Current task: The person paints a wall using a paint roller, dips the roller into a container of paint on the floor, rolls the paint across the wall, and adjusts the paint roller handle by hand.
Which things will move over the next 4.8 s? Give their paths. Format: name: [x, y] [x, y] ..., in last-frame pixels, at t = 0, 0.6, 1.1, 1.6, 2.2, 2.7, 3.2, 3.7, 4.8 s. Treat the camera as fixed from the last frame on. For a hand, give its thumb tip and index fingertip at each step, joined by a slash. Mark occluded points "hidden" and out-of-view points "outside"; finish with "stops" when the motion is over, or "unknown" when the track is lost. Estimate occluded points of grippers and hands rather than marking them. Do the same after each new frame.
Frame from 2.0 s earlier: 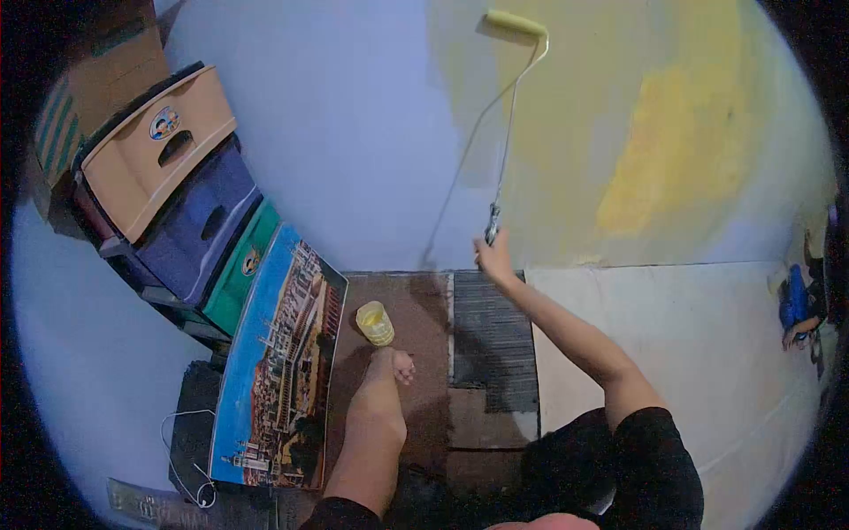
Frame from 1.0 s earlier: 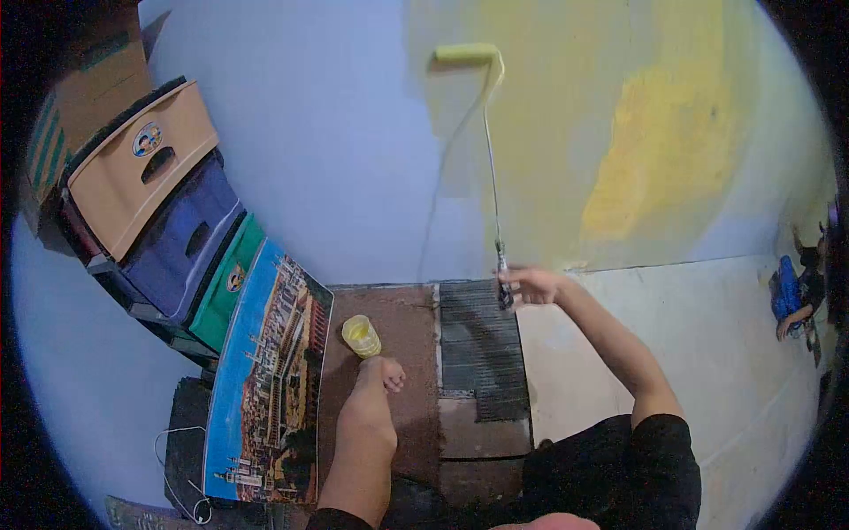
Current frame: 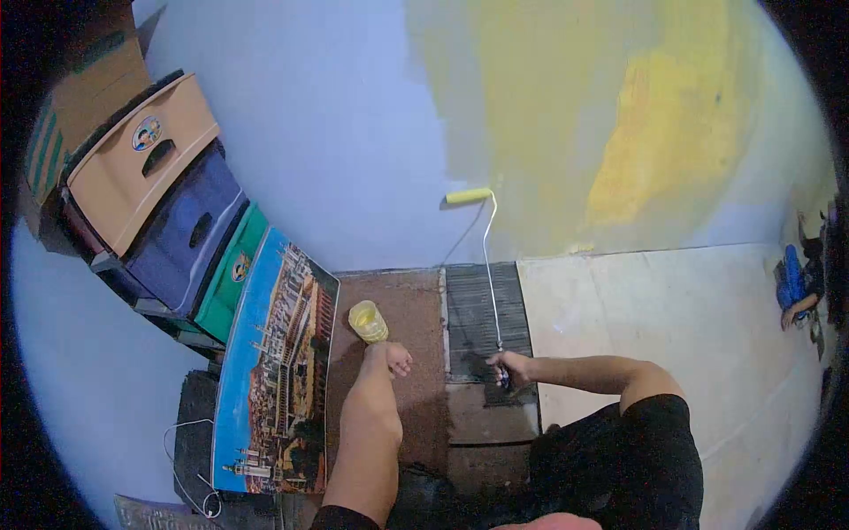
long-handled yellow paint roller: [490, 278] [488, 299] [483, 273] [481, 247] [474, 311] [476, 297] [496, 259] [511, 301] [512, 230]
right hand: [487, 358]/[497, 368] [483, 382]/[489, 381] [475, 355]/[476, 359] [469, 336]/[476, 343] [471, 372]/[471, 378] [474, 362]/[475, 368] [468, 331]/[468, 339] [516, 362]/[515, 369] [512, 300]/[515, 309]

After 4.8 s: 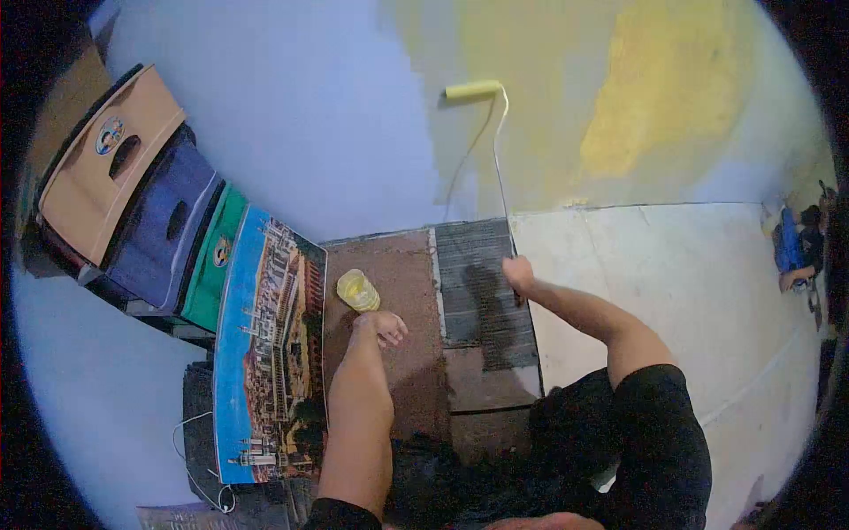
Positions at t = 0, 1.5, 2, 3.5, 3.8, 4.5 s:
long-handled yellow paint roller: [501, 185] [502, 263] [499, 270] [491, 258] [494, 272] [491, 250]
right hand: [505, 258]/[509, 267] [506, 325]/[509, 331] [502, 330]/[507, 336] [493, 324]/[497, 329] [498, 331]/[505, 336] [492, 316]/[498, 325]

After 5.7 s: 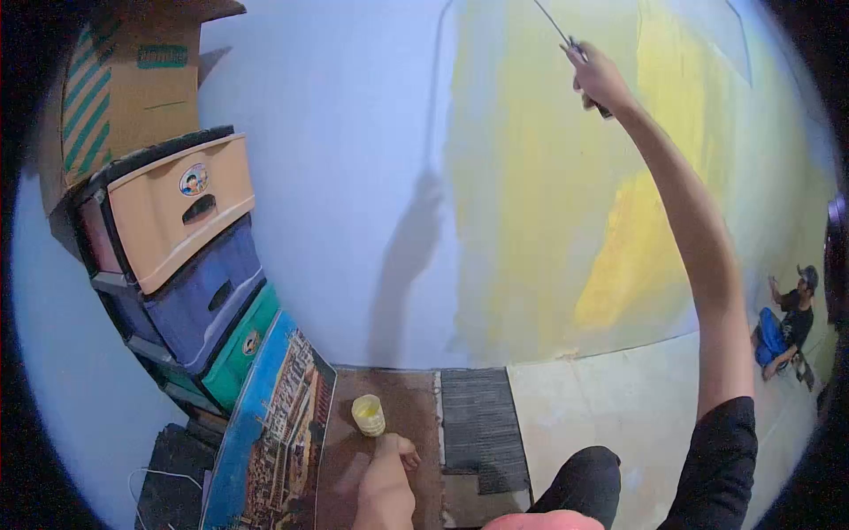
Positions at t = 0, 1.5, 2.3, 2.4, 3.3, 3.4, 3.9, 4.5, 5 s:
long-handled yellow paint roller: [550, 19] [468, 20] [396, 81] [408, 35] [535, 96] [539, 100] [535, 23] [480, 82] [483, 316]
left hand: [414, 458]/[414, 461] [477, 426]/[479, 429] [473, 439]/[469, 444] [471, 439]/[467, 443] [523, 452]/[522, 452] [518, 448]/[519, 448] [500, 435]/[500, 432] [512, 387]/[512, 381] [454, 392]/[452, 387]
right hand: [570, 56]/[571, 55] [472, 95]/[476, 101] [374, 138]/[375, 157] [388, 82]/[382, 102] [560, 164]/[566, 175] [569, 178]/[571, 184] [575, 77]/[575, 74] [487, 171]/[498, 151] [493, 399]/[502, 385]

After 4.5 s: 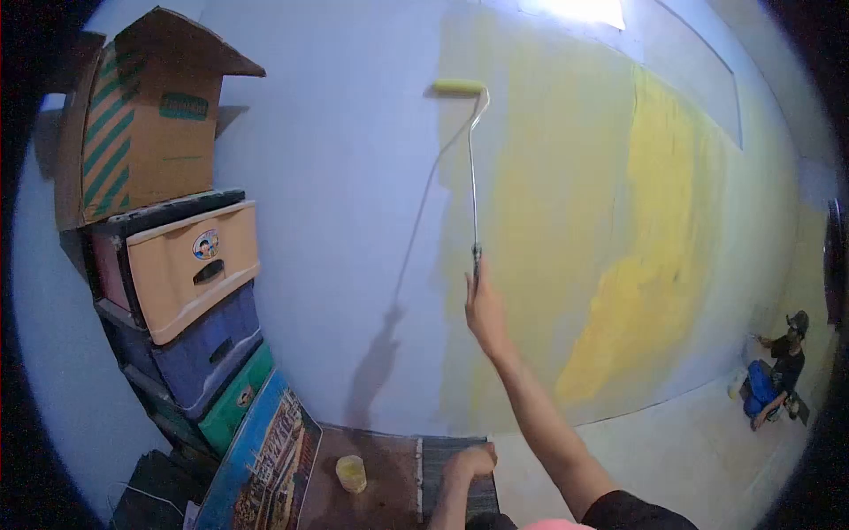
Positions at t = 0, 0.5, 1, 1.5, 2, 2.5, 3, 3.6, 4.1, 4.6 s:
long-handled yellow paint roller: [474, 192] [465, 394] [437, 213] [455, 266] [444, 258] [447, 49] [445, 249] [434, 317] [407, 124] [389, 319]
left hand: [486, 459]/[487, 454] [432, 462]/[431, 458] [394, 472]/[393, 466] [392, 469]/[393, 463] [408, 469]/[407, 466] [398, 472]/[400, 466] [393, 478]/[396, 471] [379, 482]/[376, 474] [380, 481]/[383, 472] [389, 479]/[392, 474]
right hand: [473, 278]/[484, 258] [469, 468]/[478, 455] [421, 289]/[418, 302] [452, 357]/[457, 363] [442, 344]/[441, 362] [461, 104]/[472, 131] [449, 335]/[456, 352] [431, 406]/[436, 408] [393, 190]/[394, 221] [369, 396]/[374, 409]

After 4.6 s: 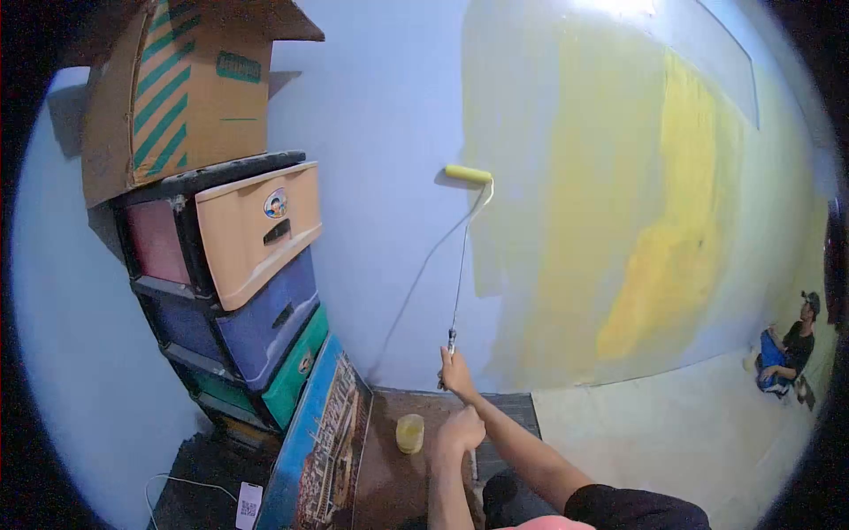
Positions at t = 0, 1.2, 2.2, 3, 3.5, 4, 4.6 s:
long-handled yellow paint roller: [460, 272] [492, 279] [526, 280] [564, 84] [531, 202] [482, 351] [553, 254]
left hand: [479, 423]/[477, 419] [484, 415]/[476, 419] [479, 413]/[472, 410] [464, 411]/[458, 411] [485, 409]/[479, 411] [504, 403]/[498, 395] [544, 346]/[531, 342]
right hand: [444, 348]/[446, 361] [473, 352]/[473, 364] [511, 351]/[508, 366] [564, 111]/[564, 134] [514, 266]/[509, 286] [477, 401]/[471, 405] [549, 355]/[553, 342]

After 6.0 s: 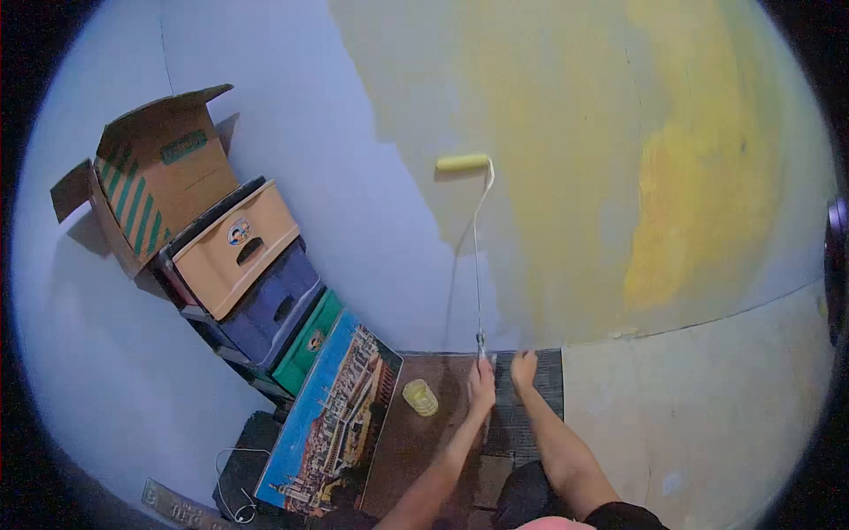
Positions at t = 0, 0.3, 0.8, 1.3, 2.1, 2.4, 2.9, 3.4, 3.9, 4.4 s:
long-handled yellow paint roller: [478, 272] [469, 219] [463, 188] [482, 240] [469, 327] [475, 363] [463, 324] [468, 345] [467, 347] [458, 342]
left hand: [482, 359]/[491, 372] [478, 311]/[484, 322] [480, 284]/[482, 288] [500, 327]/[505, 333] [472, 395]/[477, 404] [474, 426]/[476, 436] [460, 396]/[462, 400] [461, 416]/[462, 421] [461, 420]/[459, 419] [444, 411]/[441, 415]
right hand: [519, 352]/[523, 351] [518, 384]/[527, 378] [513, 402]/[518, 399] [514, 407]/[518, 408] [519, 396]/[525, 401] [483, 368]/[488, 378] [457, 379]/[462, 382] [456, 396]/[457, 401] [455, 396]/[455, 408] [440, 392]/[442, 394]

